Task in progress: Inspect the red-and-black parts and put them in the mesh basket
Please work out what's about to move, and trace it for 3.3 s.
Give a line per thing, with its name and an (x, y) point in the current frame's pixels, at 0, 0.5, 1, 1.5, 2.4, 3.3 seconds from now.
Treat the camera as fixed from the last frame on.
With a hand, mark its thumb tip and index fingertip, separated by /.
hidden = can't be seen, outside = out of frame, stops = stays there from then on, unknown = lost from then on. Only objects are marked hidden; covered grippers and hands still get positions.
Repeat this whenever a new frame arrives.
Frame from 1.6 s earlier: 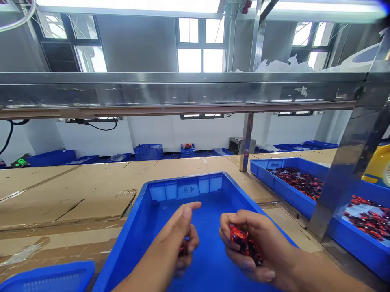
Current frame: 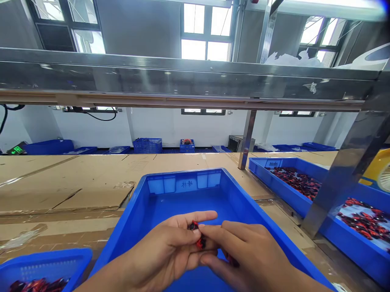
handful of red-and-black parts: (232, 259) (243, 265) (246, 241) (251, 249) (228, 245) (243, 212)
small red-and-black part: (194, 228) (197, 225) (197, 229) (190, 235) outside (247, 280)
left hand: (204, 234)/(216, 215) (212, 228)/(218, 229) (216, 231)/(221, 227) (211, 245)/(204, 232) (218, 231)/(205, 191) (240, 280)/(255, 261)
right hand: (204, 257)/(203, 240) (214, 248)/(209, 244) (218, 239)/(216, 233) (219, 245)/(221, 242) (205, 214)/(209, 240) (231, 191)/(228, 199)

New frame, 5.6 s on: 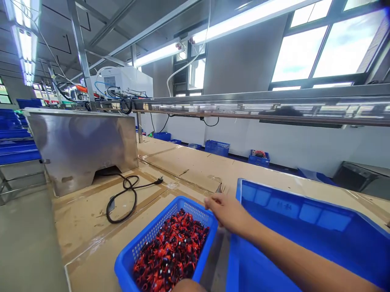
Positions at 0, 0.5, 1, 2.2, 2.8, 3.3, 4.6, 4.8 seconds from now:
handful of red-and-black parts: hidden hidden outside (386, 269) outside outside outside outside
right hand: (207, 197)/(208, 210) (194, 221)/(195, 224) outside outside outside outside outside outside

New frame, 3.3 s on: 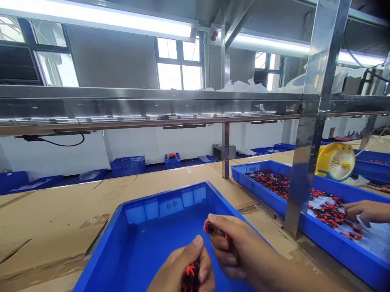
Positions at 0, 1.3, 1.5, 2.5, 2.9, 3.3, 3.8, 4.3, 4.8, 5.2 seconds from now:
handful of red-and-black parts: (191, 277) (186, 284) outside (189, 278) (191, 283) (185, 284) outside outside outside (186, 281)
bunch of red-and-black parts: (217, 232) (233, 258) (231, 254) (222, 234) (227, 244) (222, 254) (225, 248) (225, 266) (228, 258) (230, 251)
left hand: (205, 230)/(203, 277) (190, 226)/(202, 270) (191, 224)/(201, 271) (201, 232)/(204, 267) (202, 227)/(208, 247) (189, 225)/(196, 263) (194, 222)/(207, 235) (188, 229)/(199, 222) (187, 221)/(209, 239) (185, 217)/(201, 233)
right hand: (209, 214)/(211, 233) (198, 285)/(199, 266) outside/(186, 282) (210, 215)/(213, 234) (209, 219)/(209, 238) (194, 278)/(187, 257) (209, 224)/(211, 247) (195, 284)/(190, 272) (204, 280)/(202, 273) (209, 226)/(208, 250)

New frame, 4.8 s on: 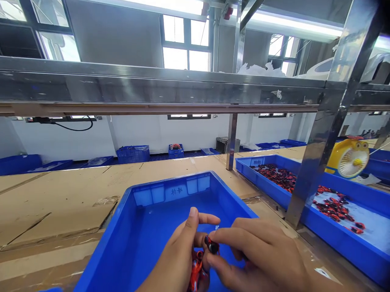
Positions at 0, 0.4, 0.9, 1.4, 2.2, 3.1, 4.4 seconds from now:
handful of red-and-black parts: (196, 271) (193, 254) (195, 259) (196, 263) (192, 248) (187, 246) (194, 261)
bunch of red-and-black parts: (235, 236) (237, 231) (232, 272) (237, 254) (232, 219) (245, 234) (242, 225)
left hand: (197, 202)/(216, 220) (193, 200)/(207, 215) (185, 203)/(205, 212) (205, 241)/(215, 236) (200, 228)/(195, 215) (195, 211)/(203, 206) (191, 207)/(211, 214)
right hand: (213, 253)/(212, 246) (217, 208)/(216, 228) (200, 273)/(198, 263) (211, 257)/(209, 247) (210, 219)/(207, 221) (216, 248)/(214, 232) (226, 202)/(224, 226)

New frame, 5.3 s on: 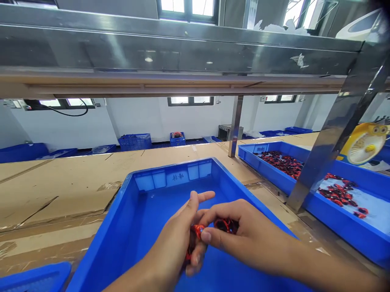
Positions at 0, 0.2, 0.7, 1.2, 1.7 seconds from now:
handful of red-and-black parts: (193, 242) (190, 245) (182, 258) hidden hidden
bunch of red-and-black parts: (227, 226) (238, 205) (244, 227) (244, 204) (231, 200)
left hand: (195, 191)/(210, 196) (207, 195)/(214, 199) (209, 195)/(208, 190) (228, 228)/(231, 225) outside
right hand: (204, 229)/(201, 240) (210, 205)/(214, 221) (212, 226)/(217, 216) (215, 201)/(208, 199) (213, 200)/(209, 206)

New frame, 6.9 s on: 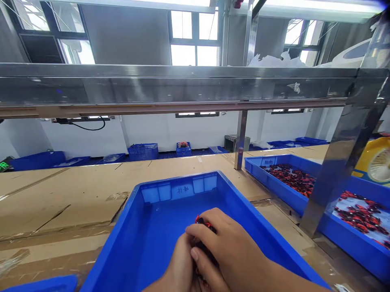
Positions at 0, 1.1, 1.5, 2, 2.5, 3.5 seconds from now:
handful of red-and-black parts: (203, 247) (203, 260) (197, 250) (196, 248) (201, 250) (201, 253)
a few red-and-black parts: hidden (212, 236) (241, 233) (237, 228) (234, 224) (238, 228)
left hand: (209, 228)/(217, 240) (210, 221)/(221, 242) (201, 212)/(211, 235) (200, 209)/(208, 241) (200, 204)/(219, 241) (191, 208)/(217, 237)
right hand: (198, 252)/(187, 238) (217, 238)/(206, 228) (219, 239)/(208, 223) (214, 256)/(198, 247) (210, 224)/(208, 223) (221, 208)/(217, 219)

